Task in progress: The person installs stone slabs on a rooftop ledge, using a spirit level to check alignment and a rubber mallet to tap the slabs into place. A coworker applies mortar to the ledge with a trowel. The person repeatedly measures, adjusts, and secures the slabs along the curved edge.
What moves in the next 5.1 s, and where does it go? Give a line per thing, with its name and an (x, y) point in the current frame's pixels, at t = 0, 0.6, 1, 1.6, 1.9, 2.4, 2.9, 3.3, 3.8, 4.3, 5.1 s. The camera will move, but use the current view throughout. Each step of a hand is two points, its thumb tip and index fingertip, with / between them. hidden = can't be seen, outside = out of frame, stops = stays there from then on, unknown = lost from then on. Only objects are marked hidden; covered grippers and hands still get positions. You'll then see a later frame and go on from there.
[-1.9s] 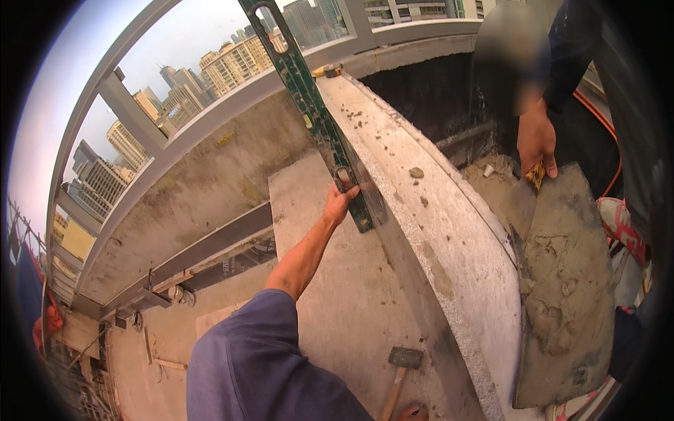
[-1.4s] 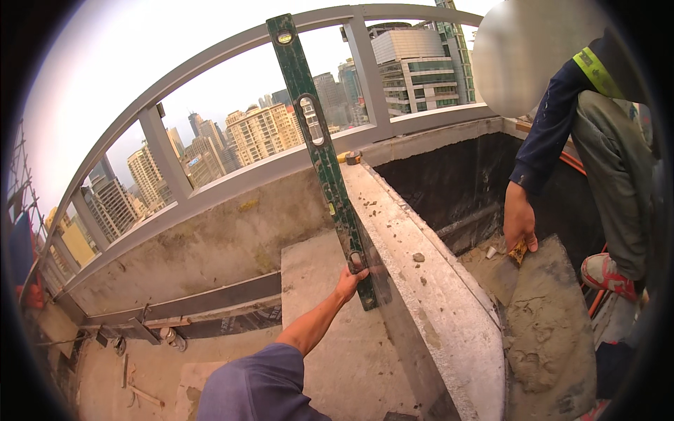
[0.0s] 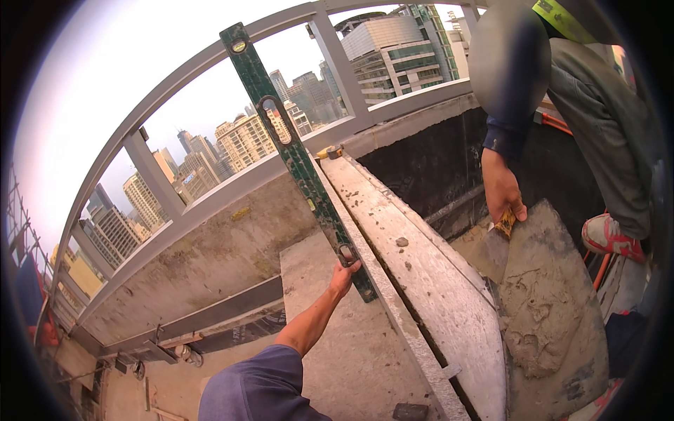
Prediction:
green spirit level: (312, 187) (312, 188) (338, 189) (379, 185) (401, 200) (414, 200) (378, 206) (354, 204) (317, 199) (249, 219) (272, 248)
left hand: (359, 261)/(356, 256) (359, 262)/(358, 257) (370, 264)/(364, 257) (376, 265)/(370, 259) (378, 269)/(372, 263) (380, 271)/(376, 264) (360, 246)/(354, 234) (355, 232)/(349, 232) (342, 230)/(333, 220) (279, 242)/(272, 237) (287, 269)/(303, 266)
right hand: (424, 420)/outside outside outside (387, 292)/(391, 269) (414, 280)/(436, 270) (431, 282)/(456, 278) (435, 291)/(458, 282) (425, 294)/(437, 280) (352, 322)/(354, 317) (390, 397)/(391, 394) (364, 412)/(368, 413)

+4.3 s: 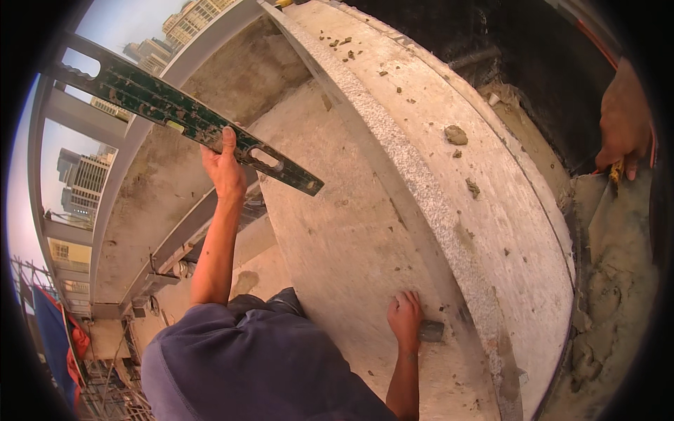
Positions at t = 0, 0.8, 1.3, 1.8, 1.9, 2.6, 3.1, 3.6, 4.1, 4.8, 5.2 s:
green spirit level: (181, 112) (216, 146) (266, 232) outside outside outside outside outside outside hidden outside
left hand: (229, 129)/(221, 123) (246, 172)/(270, 157) (294, 291)/(333, 269) outside outside outside outside outside outside unknown
right hand: (398, 303)/(399, 298) (373, 323)/(377, 323) (315, 388)/(316, 384) outside outside outside outside outside outside (489, 416)/outside outside

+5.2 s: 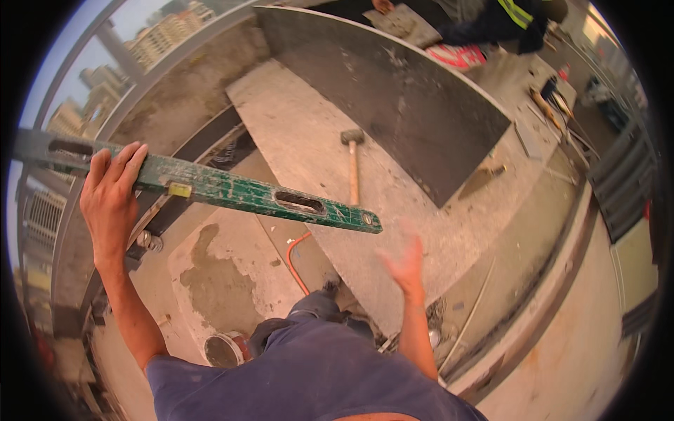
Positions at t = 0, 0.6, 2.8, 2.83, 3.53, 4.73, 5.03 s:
green spirit level: (184, 179) (230, 80) (364, 46) (363, 47) (352, 42) (159, 185) (160, 203)
left hand: (123, 179)/(139, 144) (248, 98)/(228, 74) (387, 79)/(378, 77) (386, 80)/(378, 79) (380, 81)/(374, 81) (212, 204)/(193, 185) (200, 226)/(189, 211)
right hand: (386, 254)/(407, 228) (301, 201)/(317, 187) (462, 247)/(482, 244) (462, 247)/(482, 244) (469, 236)/(482, 233) (464, 247)/(484, 247) (465, 245)/(482, 245)

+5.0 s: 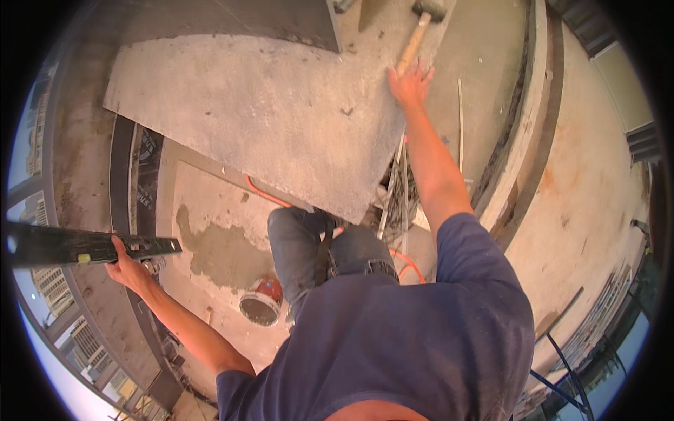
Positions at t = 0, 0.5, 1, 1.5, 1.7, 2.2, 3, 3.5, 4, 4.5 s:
green spirit level: (82, 247) (154, 170) (101, 216) (83, 106) (74, 54) (109, 4) outside outside outside outside
left hand: (115, 235)/(105, 230) (137, 292)/(121, 283) (68, 248)/(53, 240) (71, 85)/(70, 91) (77, 42)/(75, 48) outside outside outside outside outside
right hand: (390, 73)/(414, 66) (249, 77)/(248, 58) (254, 147)/(249, 128) (246, 96)/(250, 70) (343, 79)/(355, 50) (384, 109)/(417, 92) (367, 103)/(409, 81) (364, 104)/(399, 87) (360, 99)/(399, 85) (363, 100)/(391, 92)

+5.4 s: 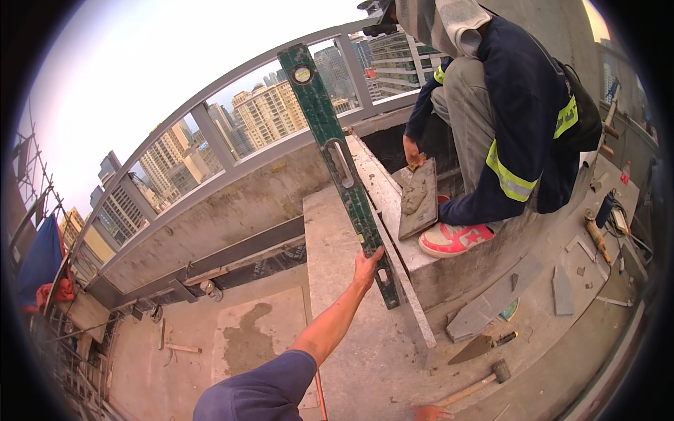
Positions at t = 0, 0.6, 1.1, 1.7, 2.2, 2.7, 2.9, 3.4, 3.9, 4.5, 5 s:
green spirit level: (360, 216) (359, 215) (361, 220) (360, 219) (360, 219) (360, 220) (360, 219) (358, 219) (358, 220) (314, 297) (347, 354)
left hand: (381, 247)/(379, 244) (380, 248)/(379, 242) (382, 249)/(380, 245) (378, 238)/(374, 231) (378, 238)/(373, 231) (377, 239)/(373, 231) (377, 238)/(373, 231) (376, 237)/(372, 231) (375, 237)/(371, 229) (325, 299)/(319, 291) (355, 357)/(354, 354)

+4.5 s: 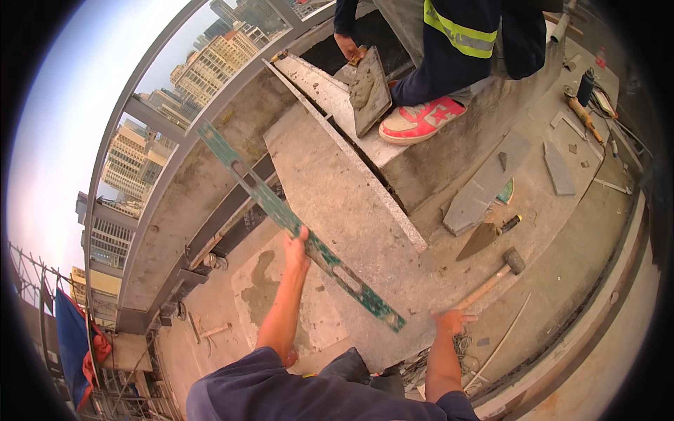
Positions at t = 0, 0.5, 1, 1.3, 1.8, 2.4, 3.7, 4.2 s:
green spirit level: (295, 228) (352, 275) (361, 274) (359, 267) (364, 266) (364, 266) hidden hidden
left hand: (306, 226)/(298, 220) (361, 276)/(360, 273) (370, 276)/(369, 279) (372, 274)/(366, 288) (323, 275)/(326, 276) (283, 136)/(284, 131) (321, 121)/(335, 119) (325, 123)/(335, 122)
right hand: (434, 313)/(471, 313) (439, 317)/(472, 318) (475, 301)/(490, 304) (471, 304)/(483, 306) (357, 332)/(364, 332) (340, 253)/(347, 254) (317, 145)/(343, 141) (330, 144)/(340, 140)

